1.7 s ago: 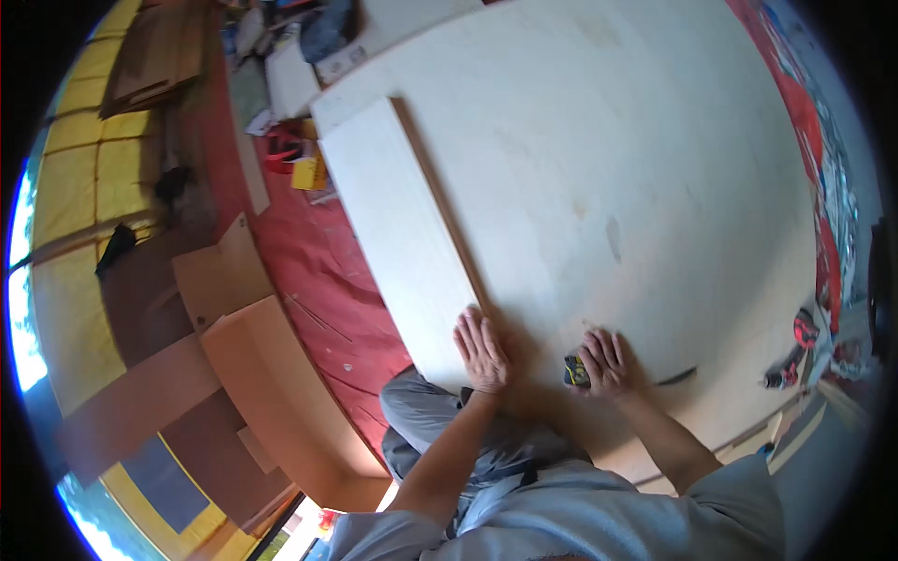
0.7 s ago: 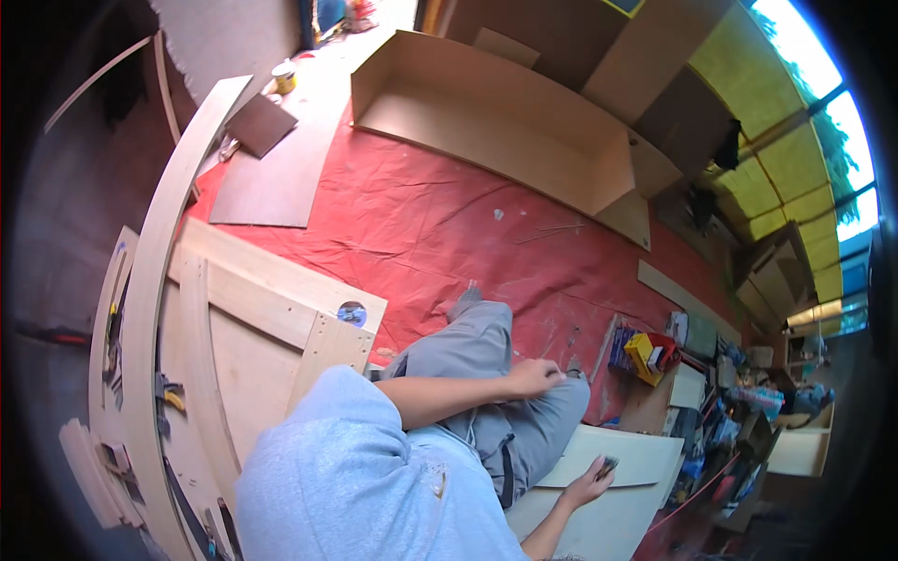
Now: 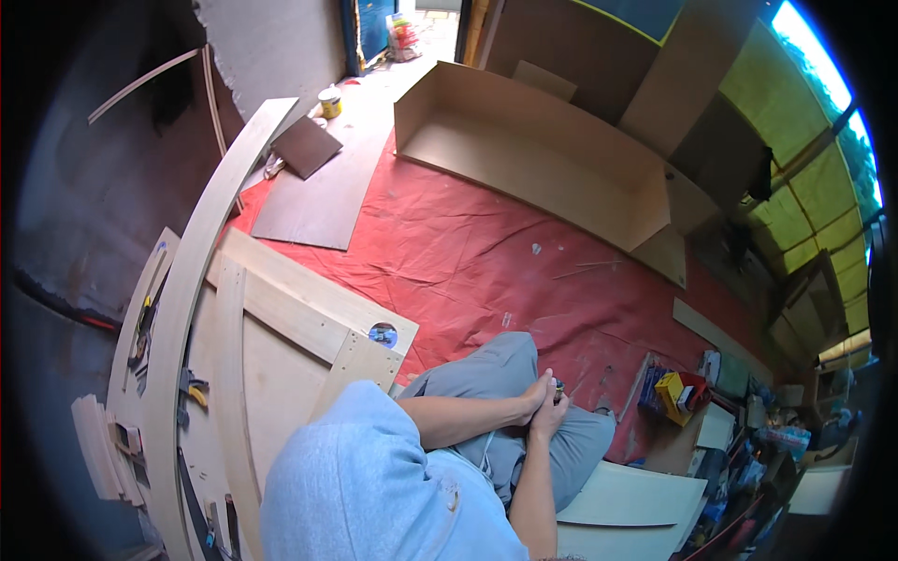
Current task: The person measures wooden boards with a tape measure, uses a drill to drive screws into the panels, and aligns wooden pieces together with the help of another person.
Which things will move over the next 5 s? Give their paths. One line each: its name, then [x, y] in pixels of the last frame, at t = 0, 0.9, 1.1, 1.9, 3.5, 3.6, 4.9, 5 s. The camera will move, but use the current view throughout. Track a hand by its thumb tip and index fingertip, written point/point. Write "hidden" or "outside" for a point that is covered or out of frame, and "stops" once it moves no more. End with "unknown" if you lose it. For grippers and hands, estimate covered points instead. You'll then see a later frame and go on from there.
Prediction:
black and yellow tape measure: [556, 393] [551, 383] [552, 383] [546, 393] [543, 420] [541, 419] [529, 408] [529, 408]
left hand: [550, 369]/[560, 391] [553, 367]/[557, 386] [555, 370]/[561, 383] [549, 378]/[555, 388] [550, 413]/[551, 418] [550, 411]/[551, 416] [549, 399]/[551, 407] [549, 400]/[551, 408]
right hand: [553, 380]/[552, 391] [549, 379]/[546, 376] [558, 381]/[553, 375] [548, 394]/[555, 378] [627, 418]/[619, 416] [612, 413]/[604, 412] [559, 399]/[555, 404] [559, 399]/[555, 404]

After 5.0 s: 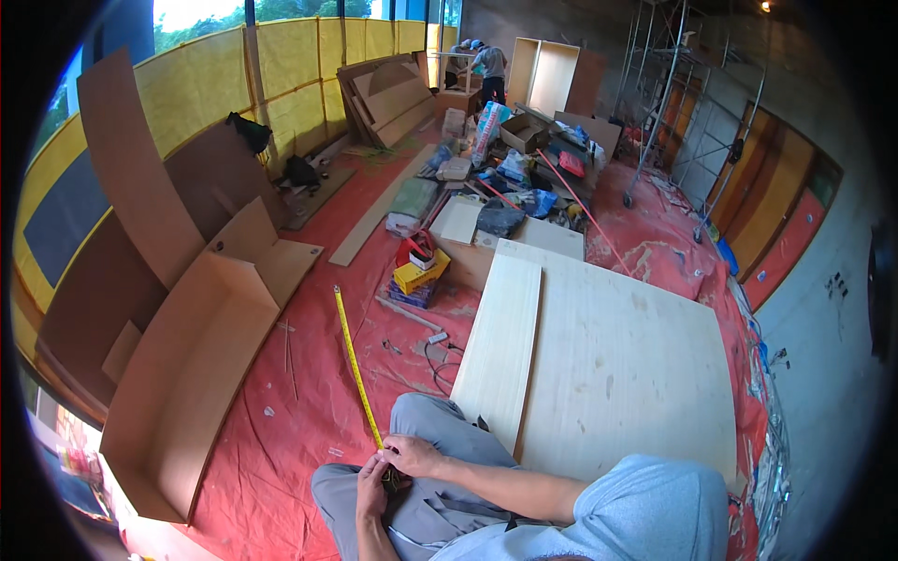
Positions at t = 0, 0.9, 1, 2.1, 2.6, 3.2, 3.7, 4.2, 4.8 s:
black and yellow tape measure: [391, 478] [405, 465] [405, 465] [401, 470] [402, 466] [397, 469] [383, 470] stops
right hand: [380, 451]/[388, 451] [393, 436]/[394, 433] [394, 435]/[395, 432] [388, 443]/[394, 440] [387, 437]/[392, 438] [382, 444]/[384, 440] [372, 453]/[376, 446] stops

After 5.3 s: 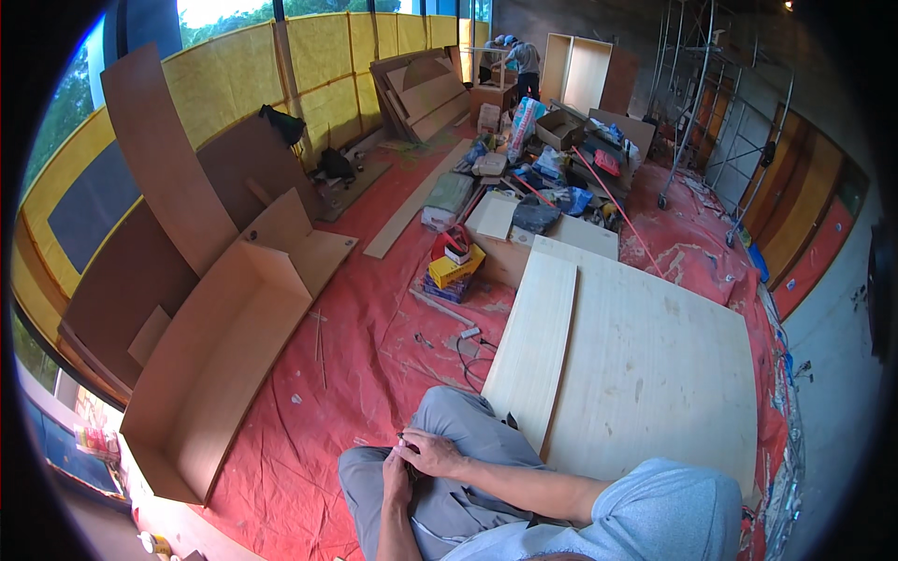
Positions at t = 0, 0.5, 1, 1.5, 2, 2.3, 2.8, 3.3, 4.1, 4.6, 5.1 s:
right hand: [399, 447]/[405, 440] [400, 447]/[405, 440] [399, 448]/[404, 440] [397, 448]/[403, 441] [395, 451]/[404, 446] [397, 451]/[405, 445] [400, 450]/[405, 447] [407, 441]/[415, 440] [397, 450]/[404, 445] [398, 443]/[402, 430] [441, 414]/[441, 404]

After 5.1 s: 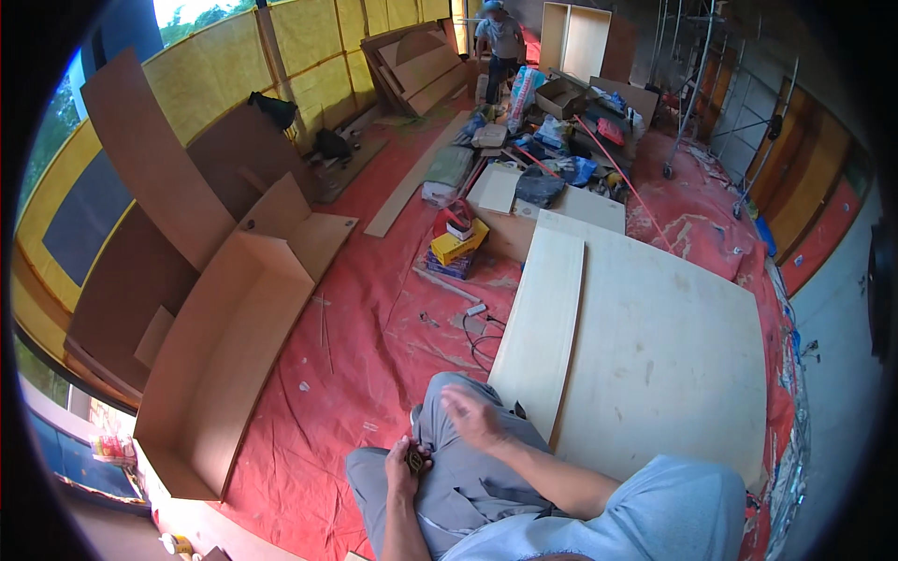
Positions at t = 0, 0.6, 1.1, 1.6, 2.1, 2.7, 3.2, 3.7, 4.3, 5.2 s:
black and yellow tape measure: [417, 459] [394, 373] [458, 369] [299, 435] hidden hidden hidden hidden hidden hidden
left hand: [404, 439]/[413, 442] [401, 353]/[405, 358] [465, 355]/[464, 361] [313, 430]/[312, 434] [326, 374]/[326, 381] [427, 244]/[429, 249] [450, 197]/[451, 201] [506, 170]/[505, 171] [587, 184]/[580, 187] [649, 211]/[644, 215]
right hand: [447, 406]/[447, 395] [520, 377]/[538, 359] [522, 377]/[538, 360] [524, 378]/[541, 361] [524, 386]/[542, 368] [583, 281]/[595, 281] [576, 276]/[590, 278] [572, 273]/[585, 279] [602, 251]/[612, 262] [648, 272]/[663, 287]

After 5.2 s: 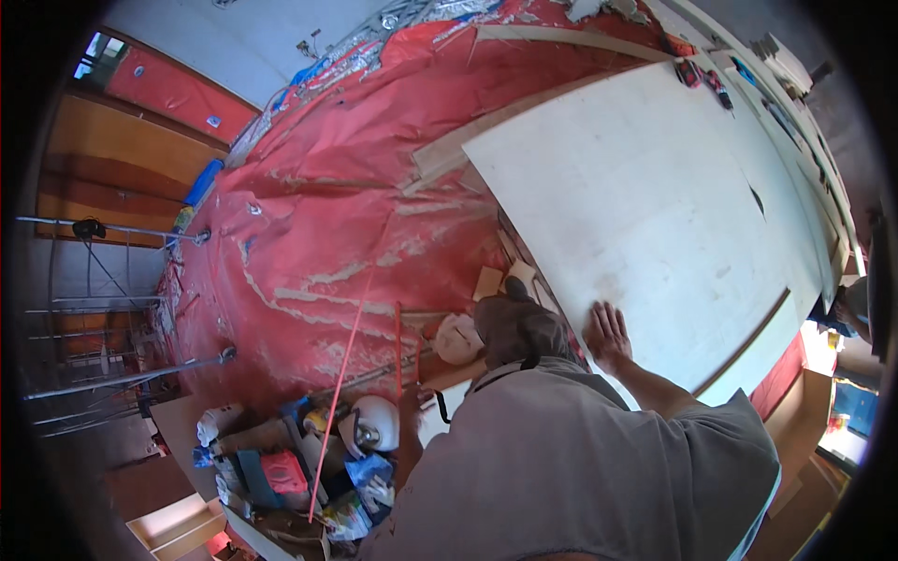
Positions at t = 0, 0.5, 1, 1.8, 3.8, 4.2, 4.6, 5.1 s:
left hand: [417, 384]/[422, 384] [345, 275]/[351, 278] [352, 122]/[362, 126] [386, 93]/[391, 101] [493, 48]/[496, 50] [531, 30]/[529, 35] [569, 30]/[568, 36] [576, 49]/[573, 52]
right hand: [590, 340]/[596, 309] [576, 365]/[600, 326] [429, 91]/[440, 92] [501, 107]/[506, 106] [541, 132]/[562, 159] [536, 132]/[552, 159] [534, 126]/[547, 153] [536, 126]/[546, 151]

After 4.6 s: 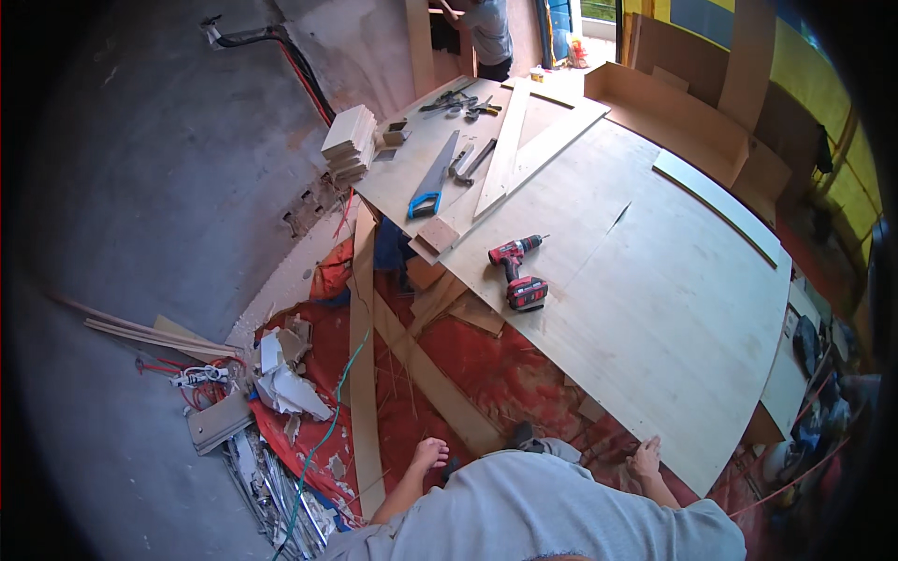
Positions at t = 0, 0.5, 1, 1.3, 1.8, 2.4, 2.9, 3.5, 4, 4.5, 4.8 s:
left hand: [439, 444]/[445, 445] [452, 431]/[452, 434] [454, 382]/[452, 385] [462, 352]/[463, 357] [447, 297]/[448, 306] [457, 279]/[462, 286] [456, 271]/[454, 286] [451, 279]/[450, 294] [453, 287]/[453, 304] [494, 269]/[500, 284] [516, 262]/[521, 281]
right hand: [627, 461]/[651, 439] [627, 459]/[651, 441] [617, 449]/[646, 440] [620, 448]/[647, 443] [591, 433]/[595, 440] [612, 412]/[603, 424] [639, 446]/[621, 450] [619, 448]/[623, 460] [640, 451]/[631, 454] [635, 442]/[634, 443] [635, 444]/[630, 446]

